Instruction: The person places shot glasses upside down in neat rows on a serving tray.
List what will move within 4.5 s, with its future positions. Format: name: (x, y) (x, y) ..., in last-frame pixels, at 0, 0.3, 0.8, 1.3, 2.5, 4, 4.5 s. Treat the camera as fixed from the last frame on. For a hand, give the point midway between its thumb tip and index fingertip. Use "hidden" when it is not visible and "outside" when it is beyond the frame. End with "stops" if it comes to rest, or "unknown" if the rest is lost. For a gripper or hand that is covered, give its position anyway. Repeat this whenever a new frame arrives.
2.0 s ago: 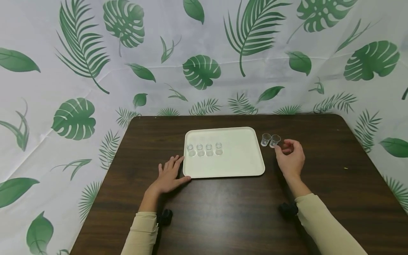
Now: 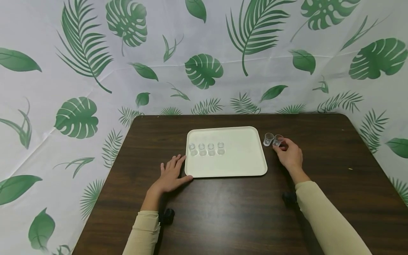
clear shot glass: (278, 141) (278, 141) (282, 140) (285, 136) (251, 137) (231, 147) (231, 148)
right hand: (278, 143) (279, 143) (282, 143) (285, 138) (251, 136) (232, 144) (232, 144)

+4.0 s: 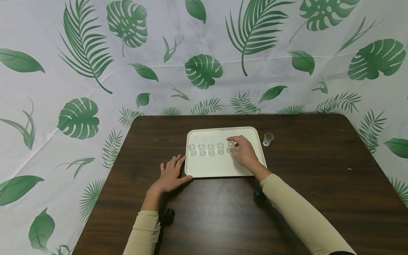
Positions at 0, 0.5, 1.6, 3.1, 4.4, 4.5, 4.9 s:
right hand: (232, 144) (232, 144) (236, 144) (274, 142) (270, 141) stops

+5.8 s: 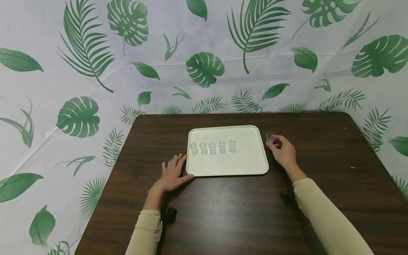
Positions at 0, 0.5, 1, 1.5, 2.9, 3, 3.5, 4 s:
clear shot glass: (270, 138) (273, 137) (274, 132) (261, 134) (246, 145) stops
right hand: (272, 140) (274, 140) (276, 134) (263, 134) (247, 141) (247, 142) (247, 141) (250, 142)

